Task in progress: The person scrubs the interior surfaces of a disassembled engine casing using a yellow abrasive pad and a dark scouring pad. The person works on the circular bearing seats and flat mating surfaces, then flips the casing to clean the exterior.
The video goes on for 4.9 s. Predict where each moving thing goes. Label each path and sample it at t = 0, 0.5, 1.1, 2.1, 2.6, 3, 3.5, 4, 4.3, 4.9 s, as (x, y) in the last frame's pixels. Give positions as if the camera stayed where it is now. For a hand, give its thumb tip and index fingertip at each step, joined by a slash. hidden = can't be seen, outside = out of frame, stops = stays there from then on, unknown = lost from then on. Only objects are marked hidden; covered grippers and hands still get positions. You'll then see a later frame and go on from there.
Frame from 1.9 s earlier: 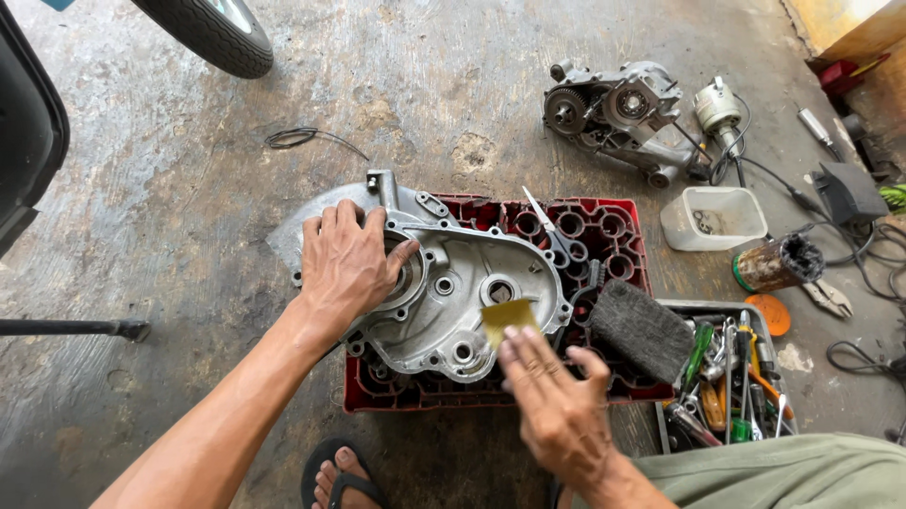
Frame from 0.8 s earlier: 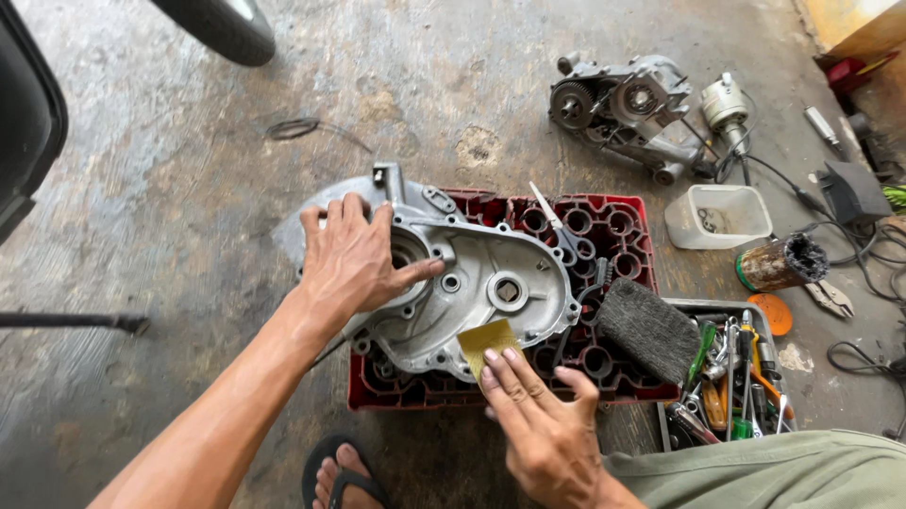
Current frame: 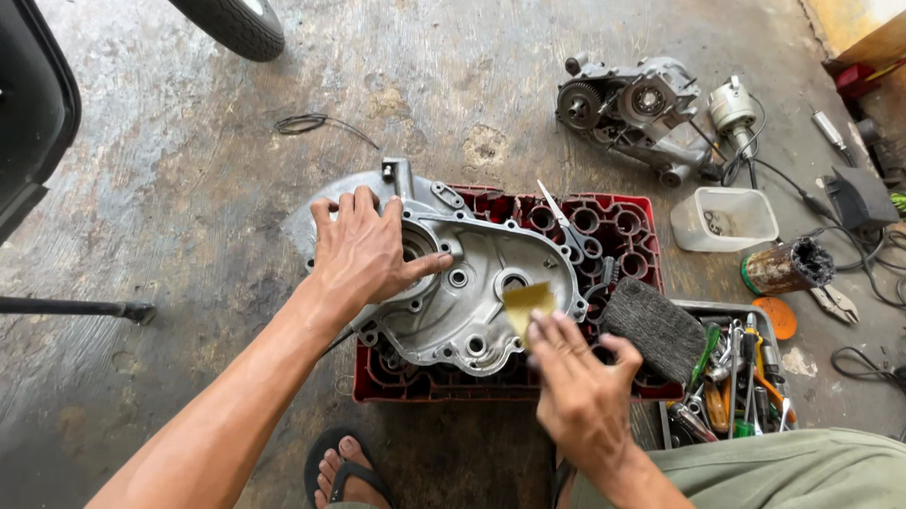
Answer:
yellow abrasive pad: (529, 307) (522, 311) (510, 319) (513, 322) (510, 324) (484, 337) (475, 344) (450, 331) (443, 325) (464, 341)
left hand: (453, 259)/(388, 222) (454, 281)/(427, 214) (445, 373)/(406, 280) (426, 383)/(403, 284) (427, 378)/(395, 285) (420, 373)/(395, 288) (428, 381)/(397, 288) (426, 377)/(395, 294) stops
right hand: (543, 358)/(528, 330) (530, 369)/(518, 337) (526, 373)/(508, 342) (527, 386)/(506, 347) (524, 383)/(504, 347) (489, 389)/(476, 360) (489, 397)/(471, 368) (473, 377)/(446, 360) (467, 370)/(439, 352) (487, 385)/(459, 369)

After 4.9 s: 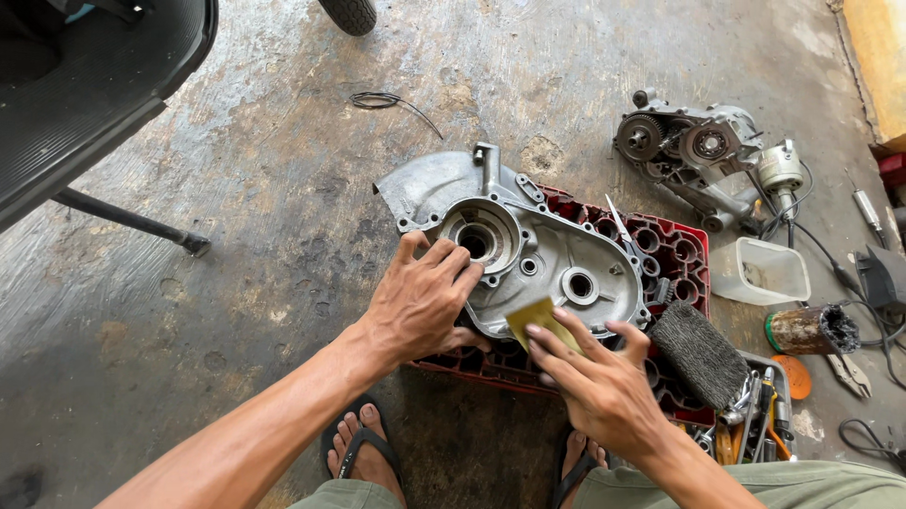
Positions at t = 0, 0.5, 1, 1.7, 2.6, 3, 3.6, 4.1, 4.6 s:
yellow abrasive pad: (535, 322) (502, 300) (513, 308) (507, 304) (507, 308) (519, 314) (516, 314) (490, 301) (489, 303)
left hand: (488, 354)/(473, 269) (489, 348)/(474, 268) (487, 353)/(472, 268) (488, 352)/(472, 270) (487, 355)/(475, 268) (487, 354)/(475, 268) (492, 355)/(444, 241) (478, 334)/(394, 228) (477, 333)/(391, 225)
right hand: (549, 369)/(529, 347) (515, 348)/(499, 326) (530, 360)/(512, 332) (522, 353)/(506, 330) (530, 358)/(507, 333) (543, 360)/(517, 341) (536, 362)/(512, 340) (508, 349)/(487, 330) (514, 351)/(487, 330)

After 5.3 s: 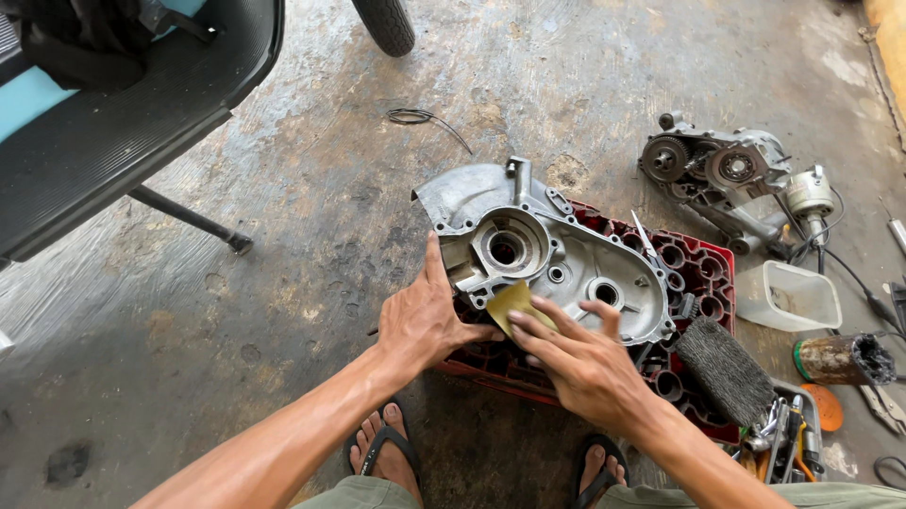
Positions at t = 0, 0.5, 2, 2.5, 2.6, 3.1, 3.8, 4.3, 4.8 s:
yellow abrasive pad: (512, 305) (527, 315) (477, 273) (475, 269) (483, 282) (482, 269) (490, 277) (493, 283) (484, 272)
left hand: (503, 334)/(427, 229) (504, 335)/(428, 230) (484, 331)/(433, 228) (471, 330)/(432, 227) (476, 323)/(429, 227) (482, 328)/(430, 228) stops
right hand: (530, 356)/(511, 330) (546, 361)/(523, 338) (506, 332)/(473, 292) (497, 327)/(467, 286) (507, 342)/(476, 302) (497, 327)/(478, 285) (503, 329)/(478, 287) (505, 340)/(486, 294) (493, 324)/(476, 284)

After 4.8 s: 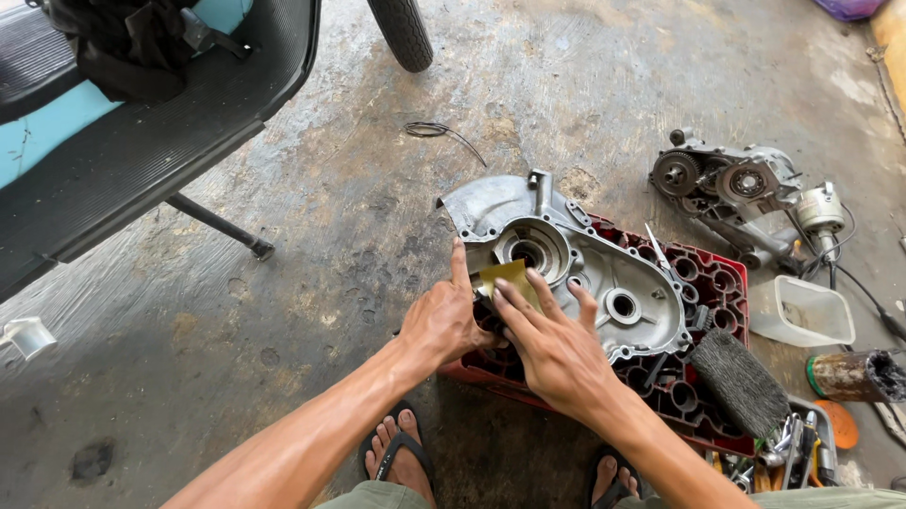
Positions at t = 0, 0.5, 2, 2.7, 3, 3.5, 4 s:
yellow abrasive pad: (505, 281) (546, 329) (593, 335) (584, 337) (578, 333) (582, 332) (576, 324)
right hand: (513, 332)/(497, 293) (559, 385)/(539, 343) (577, 390)/(582, 345) (575, 389)/(568, 346) (573, 381)/(560, 340) (618, 384)/(571, 348) (614, 371)/(565, 341)

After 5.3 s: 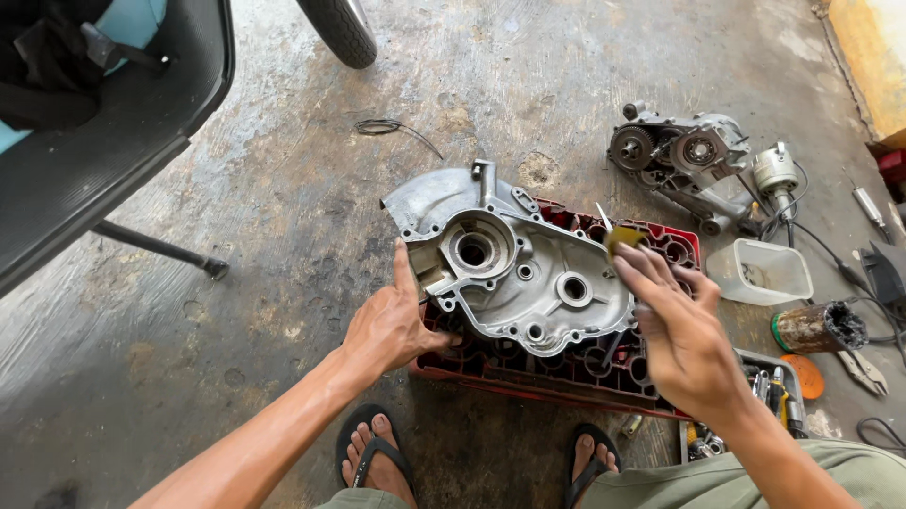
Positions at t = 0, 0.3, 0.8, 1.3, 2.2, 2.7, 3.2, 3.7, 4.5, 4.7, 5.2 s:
yellow abrasive pad: (624, 242) (637, 291) (560, 335) (579, 331) (595, 321) (575, 324) (571, 330) (556, 335) (550, 204) (537, 203) (502, 194)
right hand: (639, 313)/(625, 262) (642, 352)/(636, 306) (585, 394)/(551, 349) (575, 385)/(566, 343) (602, 377)/(588, 328) (581, 381)/(570, 334) (569, 381)/(564, 340) (575, 385)/(552, 347) (588, 250)/(540, 216) (582, 248)/(529, 217) (543, 233)/(497, 212)

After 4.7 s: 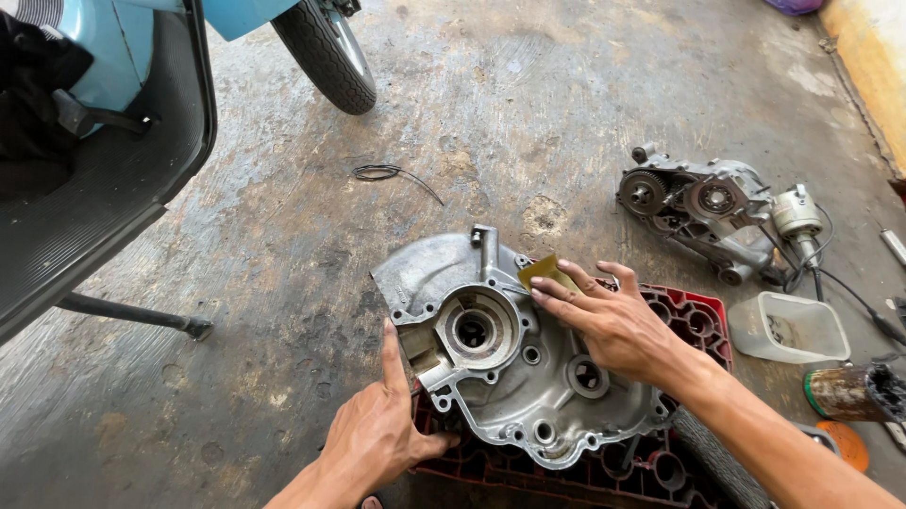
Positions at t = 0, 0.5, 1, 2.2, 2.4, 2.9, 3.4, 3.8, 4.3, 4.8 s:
yellow abrasive pad: (542, 274) (503, 265) (507, 268) (518, 271) (531, 285) (544, 300) (545, 303) (542, 298) (528, 279) (509, 224)
right hand: (594, 324)/(534, 292) (549, 308)/(498, 285) (558, 313)/(503, 294) (550, 320)/(516, 296) (561, 340)/(527, 316) (549, 353)/(527, 323) (546, 354)/(527, 326) (561, 344)/(527, 323) (547, 318)/(519, 307) (549, 258)/(511, 246)

